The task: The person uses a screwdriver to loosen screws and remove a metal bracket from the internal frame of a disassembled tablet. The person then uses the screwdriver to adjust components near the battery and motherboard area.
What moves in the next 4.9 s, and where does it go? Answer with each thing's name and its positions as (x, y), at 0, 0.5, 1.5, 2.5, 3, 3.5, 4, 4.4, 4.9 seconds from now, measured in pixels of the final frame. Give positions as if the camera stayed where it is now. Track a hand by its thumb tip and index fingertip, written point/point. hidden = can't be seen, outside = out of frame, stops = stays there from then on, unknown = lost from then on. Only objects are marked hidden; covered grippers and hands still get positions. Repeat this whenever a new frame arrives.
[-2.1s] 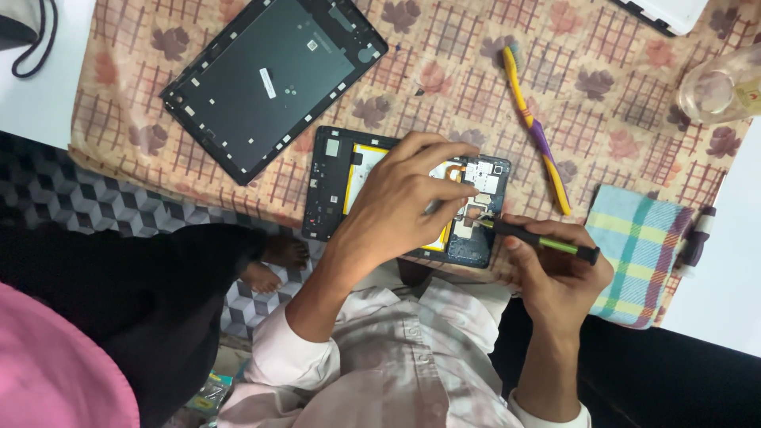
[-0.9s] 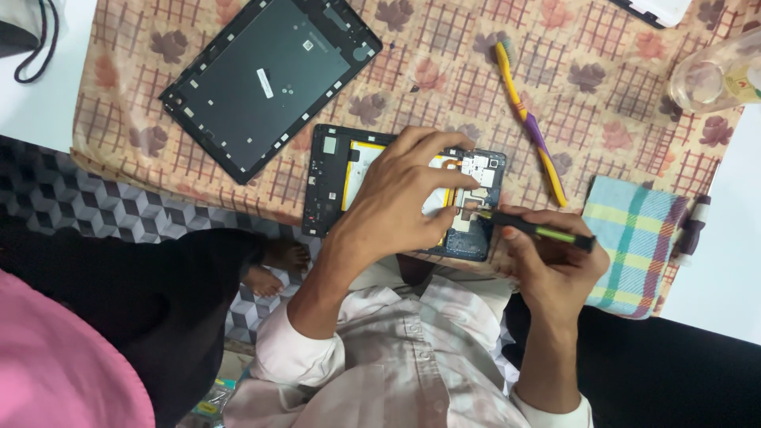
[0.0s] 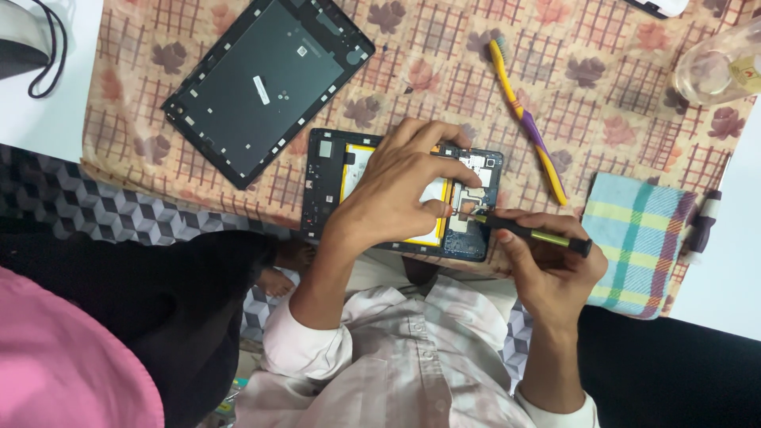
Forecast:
black and green precision screwdriver: (528, 233) (510, 215) (469, 211) (485, 201) (478, 198) (468, 220) (480, 207) (483, 218) (482, 204)
left hand: (442, 216)/(474, 189) (458, 192)/(469, 172) (459, 201)/(463, 182) (457, 196)/(467, 172) (454, 196)/(466, 173) (459, 191)/(467, 168) (462, 194)/(468, 169) stops
right hand: (505, 231)/(520, 223) (481, 227)/(546, 203) (462, 214)/(490, 183) (476, 226)/(484, 186) (464, 217)/(499, 174) (452, 238)/(475, 200) (461, 219)/(508, 194) (476, 229)/(510, 208) (472, 221)/(515, 188)

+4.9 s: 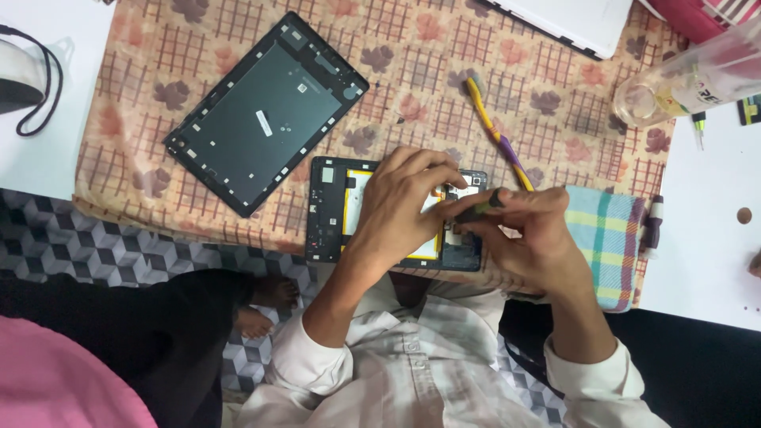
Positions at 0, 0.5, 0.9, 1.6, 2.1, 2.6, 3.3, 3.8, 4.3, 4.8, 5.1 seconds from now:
black and green precision screwdriver: (478, 210) (484, 218) (469, 221) (494, 214) (485, 215) (487, 205) (493, 216) (491, 216) (478, 219) (498, 213) (494, 218)
left hand: (455, 208)/(458, 185) (455, 206)/(460, 183) (454, 205)/(458, 182) (460, 203)/(465, 182) (455, 204)/(462, 183) (453, 202)/(463, 183) (461, 200)/(464, 183) (456, 204)/(461, 185) (438, 190)/(460, 158) (442, 190)/(467, 171) (438, 193)/(467, 176)
right hand: (468, 228)/(507, 193) (458, 228)/(517, 207) (475, 238)/(467, 218) (459, 220)/(527, 188) (470, 234)/(484, 209) (482, 225)/(513, 178) (468, 222)/(504, 211) (481, 231)/(489, 199) (474, 233)/(483, 203) (481, 227)/(537, 209) (487, 231)/(506, 197)

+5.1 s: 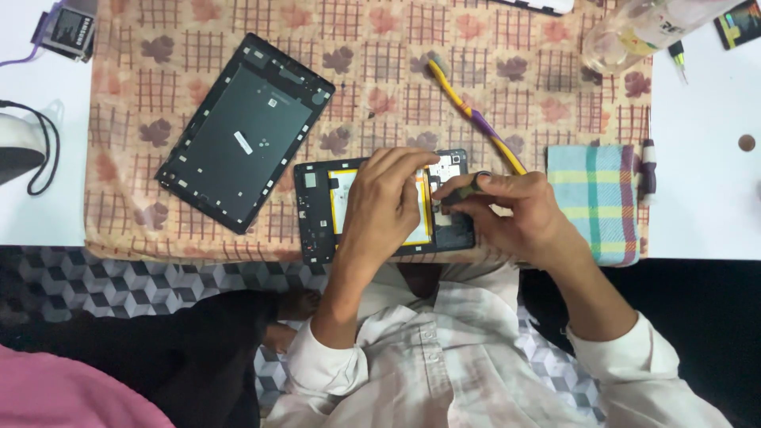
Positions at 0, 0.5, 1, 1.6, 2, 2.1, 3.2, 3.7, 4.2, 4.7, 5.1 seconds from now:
black and green precision screwdriver: (461, 193) (448, 201) (454, 203) (470, 201) (481, 195) (479, 196) (480, 185) (466, 201) (460, 195) stops
right hand: (462, 207)/(462, 170) (459, 222)/(440, 193) (455, 221)/(442, 196) (465, 211)/(503, 187) (459, 213)/(512, 182) (464, 210)/(506, 178) (459, 202)/(509, 165) (452, 217)/(490, 183) (455, 214)/(466, 173) (461, 214)/(467, 176) (450, 212)/(470, 162)

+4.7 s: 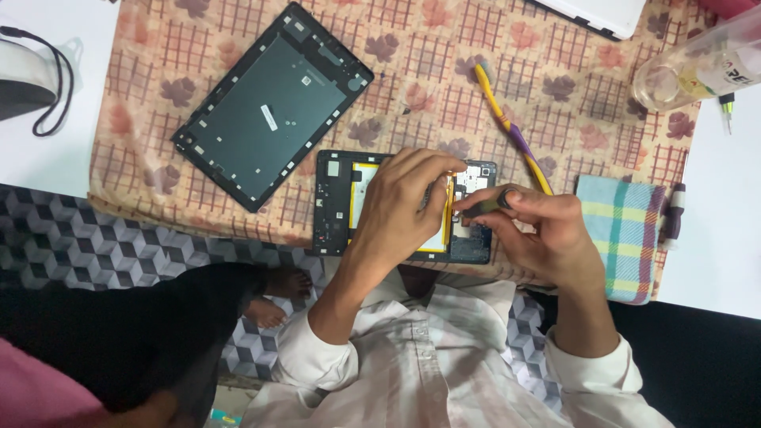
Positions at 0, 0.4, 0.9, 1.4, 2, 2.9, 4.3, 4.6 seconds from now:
left hand: (442, 180)/(458, 166) (442, 182)/(458, 166) (446, 185)/(459, 170) (445, 187)/(460, 174) (442, 186)/(459, 171) (442, 185)/(457, 170) (457, 229)/(468, 196) (456, 255)/(466, 185)
right hand: (481, 227)/(500, 191) (472, 224)/(508, 178) (488, 232)/(526, 205) (478, 220)/(505, 200) (474, 226)/(500, 178) (481, 224)/(498, 213) (469, 228)/(528, 202) (486, 235)/(524, 204)

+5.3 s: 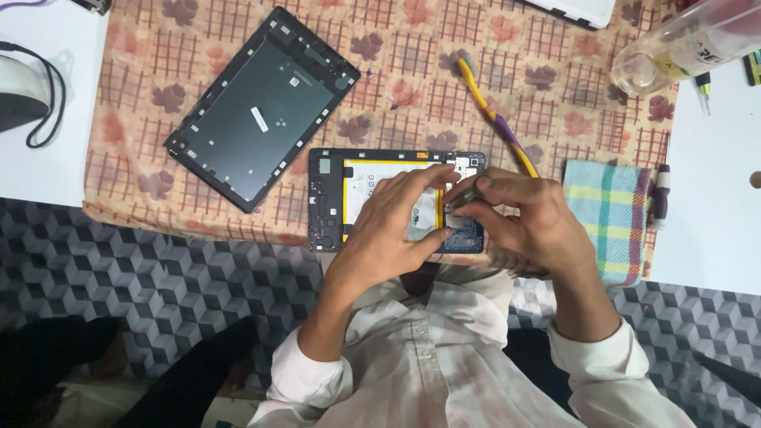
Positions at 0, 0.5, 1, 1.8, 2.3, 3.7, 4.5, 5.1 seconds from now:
black and green precision screwdriver: (465, 197) (467, 201) (478, 193) (471, 195) (482, 199) (462, 200) (467, 190) (514, 190)
left hand: (446, 236)/(446, 168) (437, 228)/(441, 160) (441, 231)/(433, 151) (441, 250)/(429, 149) (439, 254)/(431, 151) (434, 249)/(429, 150) (436, 248)/(428, 147) (434, 229)/(413, 150)
right hand: (465, 210)/(488, 182) (458, 208)/(491, 183) (474, 214)/(509, 175) (463, 214)/(479, 173) (469, 218)/(511, 188) (447, 210)/(476, 188) (458, 209)/(493, 175) (480, 193)/(558, 188)

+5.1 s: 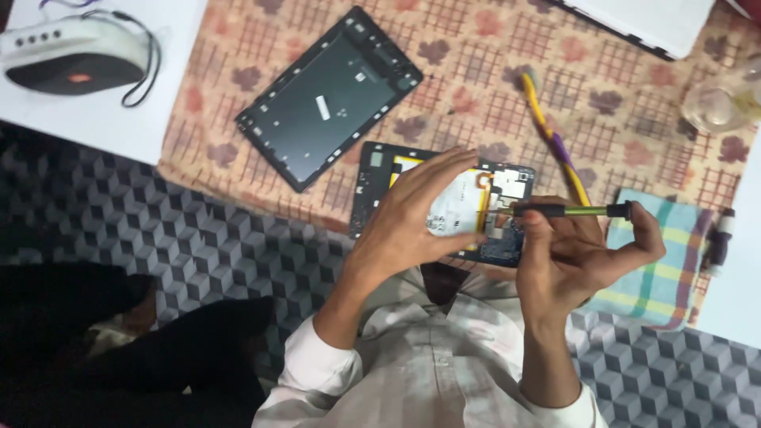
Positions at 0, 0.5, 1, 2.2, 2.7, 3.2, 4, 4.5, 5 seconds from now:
black and green precision screwdriver: (564, 210) (442, 179) (371, 142) (379, 140) (398, 137) (558, 200) (531, 204) (563, 204) (560, 205)
left hand: (479, 237)/(470, 159) (452, 214)/(453, 186) (460, 213)/(447, 178) (459, 215)/(449, 181) (452, 223)/(453, 183) (455, 189)/(463, 159) (472, 195)/(481, 181) (478, 206)/(481, 196) (476, 195)/(486, 183)
right hand: (529, 210)/(610, 214) (433, 192)/(471, 179) (382, 153)/(370, 143) (390, 152)/(378, 141) (412, 157)/(406, 149) (582, 213)/(583, 216) (551, 213)/(554, 208) (589, 198)/(605, 176) (576, 201)/(600, 169)

